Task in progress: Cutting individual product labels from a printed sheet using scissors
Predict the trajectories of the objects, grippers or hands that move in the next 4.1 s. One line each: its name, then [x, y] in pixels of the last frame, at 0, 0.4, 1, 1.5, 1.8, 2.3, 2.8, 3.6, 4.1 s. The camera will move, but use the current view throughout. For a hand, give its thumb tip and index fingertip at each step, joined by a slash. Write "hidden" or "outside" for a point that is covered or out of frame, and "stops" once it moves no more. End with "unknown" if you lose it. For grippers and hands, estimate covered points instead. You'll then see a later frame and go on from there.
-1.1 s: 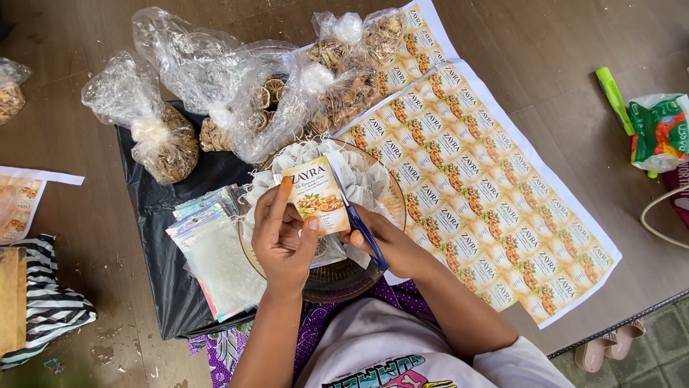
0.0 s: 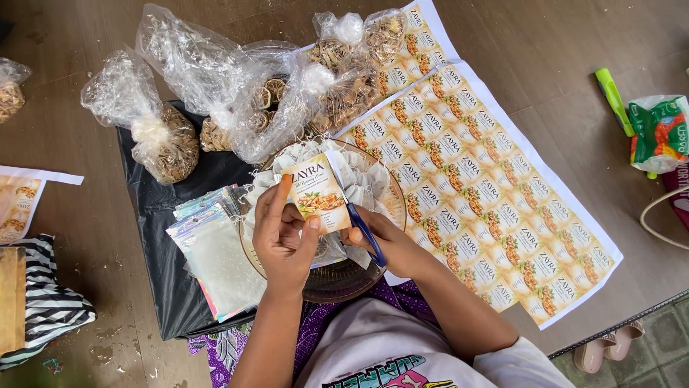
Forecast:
right hand: [352, 223]/[336, 232] [357, 228]/[334, 218] [357, 228]/[332, 218] [359, 226]/[333, 213] [358, 227]/[334, 219] [348, 226]/[346, 233] [349, 224]/[342, 236] [358, 227]/[332, 208] [355, 230]/[334, 217]

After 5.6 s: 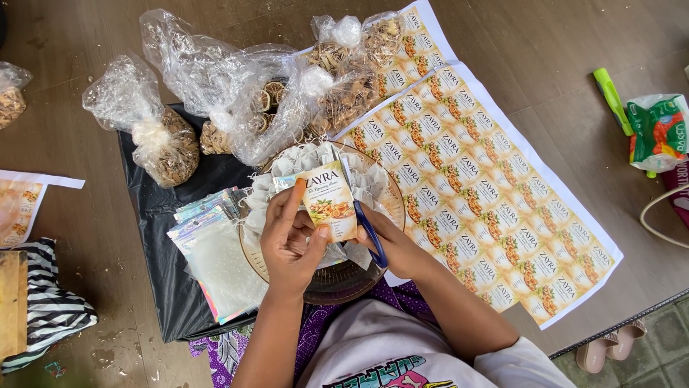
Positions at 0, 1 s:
right hand: [354, 232]/[338, 208] [351, 221]/[332, 228]

